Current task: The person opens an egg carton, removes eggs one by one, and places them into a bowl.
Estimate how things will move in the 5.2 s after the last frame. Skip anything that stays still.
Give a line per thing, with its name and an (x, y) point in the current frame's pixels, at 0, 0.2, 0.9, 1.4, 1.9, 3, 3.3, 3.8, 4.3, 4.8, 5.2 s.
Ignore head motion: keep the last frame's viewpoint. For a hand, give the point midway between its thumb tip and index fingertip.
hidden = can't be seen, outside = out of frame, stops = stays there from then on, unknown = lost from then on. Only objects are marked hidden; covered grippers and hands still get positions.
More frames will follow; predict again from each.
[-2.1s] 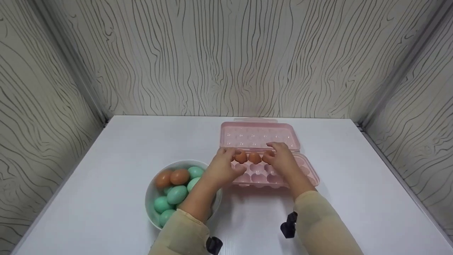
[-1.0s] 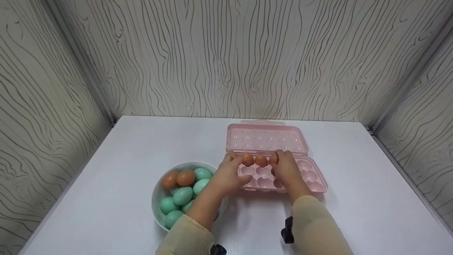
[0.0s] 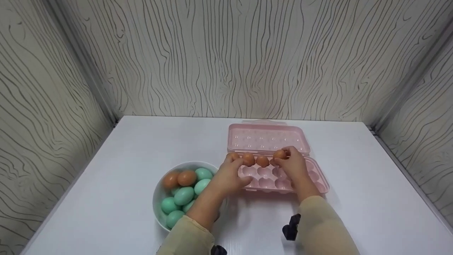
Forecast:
brown egg: (280, 155) (281, 154) (275, 147) (256, 150) (243, 151) (219, 170) (219, 185) (220, 199) (220, 199) (215, 199) (215, 199)
left hand: (256, 177) (256, 176) (256, 171) (254, 162) (251, 159) (229, 180) (227, 194) (225, 208) (224, 208) (231, 197) (230, 176)
right hand: (284, 161) (284, 160) (278, 152) (261, 154) (248, 158) (260, 153) (262, 153) stops

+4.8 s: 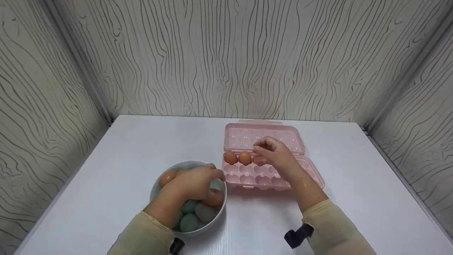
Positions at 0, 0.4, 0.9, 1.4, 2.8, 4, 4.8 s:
brown egg: (259, 160) (259, 160) (259, 160) (259, 160) (257, 158) (263, 150) (262, 147)
left hand: (228, 195) (227, 175) (227, 163) (230, 161) (232, 170) stops
right hand: (259, 153) (261, 151) (266, 149) (267, 153) (262, 166) (269, 153) (268, 150)

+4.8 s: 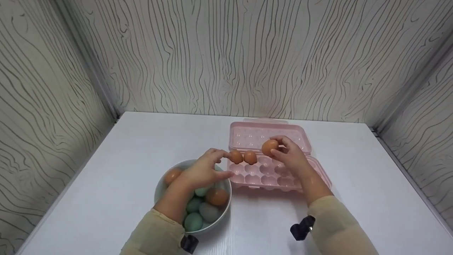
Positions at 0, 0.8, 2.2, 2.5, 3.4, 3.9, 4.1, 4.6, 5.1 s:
brown egg: (270, 147) (242, 154) (211, 179) (202, 192) (199, 202) (194, 205) stops
left hand: (240, 172) (243, 164) (218, 188) (205, 201) (201, 213) (199, 210) (200, 208) (216, 190) (227, 166)
right hand: (275, 150) (249, 157) (253, 159) (257, 159) (261, 160) (260, 161) (260, 161) (261, 158) (264, 156)

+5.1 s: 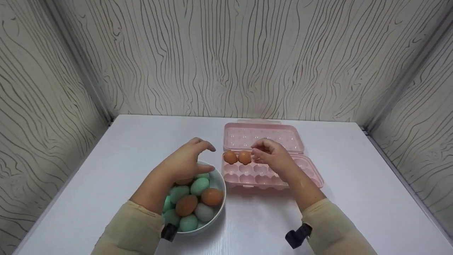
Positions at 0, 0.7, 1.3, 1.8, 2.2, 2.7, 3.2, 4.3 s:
brown egg: (244, 157) (244, 157) (244, 157) (244, 157) (243, 157) (242, 159) hidden (255, 149)
left hand: (221, 165) (223, 151) (228, 154) (228, 156) (227, 157) (226, 159) (227, 160) (231, 162)
right hand: (257, 156) (260, 154) (256, 153) (250, 159) (248, 162) (249, 164) unknown

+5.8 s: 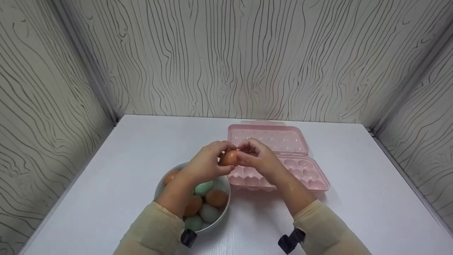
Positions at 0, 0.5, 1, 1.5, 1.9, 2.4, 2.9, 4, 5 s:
brown egg: (229, 159) (224, 176) (218, 194) (214, 208) (211, 214) (209, 216) (202, 220) stops
left hand: (241, 165) (234, 184) (226, 203) (220, 218) (214, 224) (216, 224) (216, 223) (227, 150) (224, 152)
right hand: (242, 157) (259, 151) (269, 151) (272, 154) (271, 155) (270, 156) (270, 156) (266, 144) (240, 158)

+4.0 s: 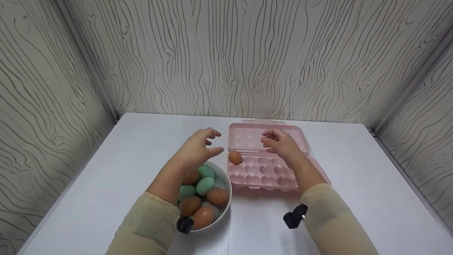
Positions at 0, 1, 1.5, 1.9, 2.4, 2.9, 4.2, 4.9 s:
brown egg: (235, 157) (235, 157) (234, 158) (233, 157) (233, 158) (234, 157) (240, 146) (231, 150)
left hand: (228, 149) (226, 151) (222, 151) (223, 153) (221, 153) (219, 153) (233, 154) (241, 158)
right hand: (267, 144) (241, 157) (238, 163) (238, 161) (240, 165) (241, 162) (246, 148) (237, 155)

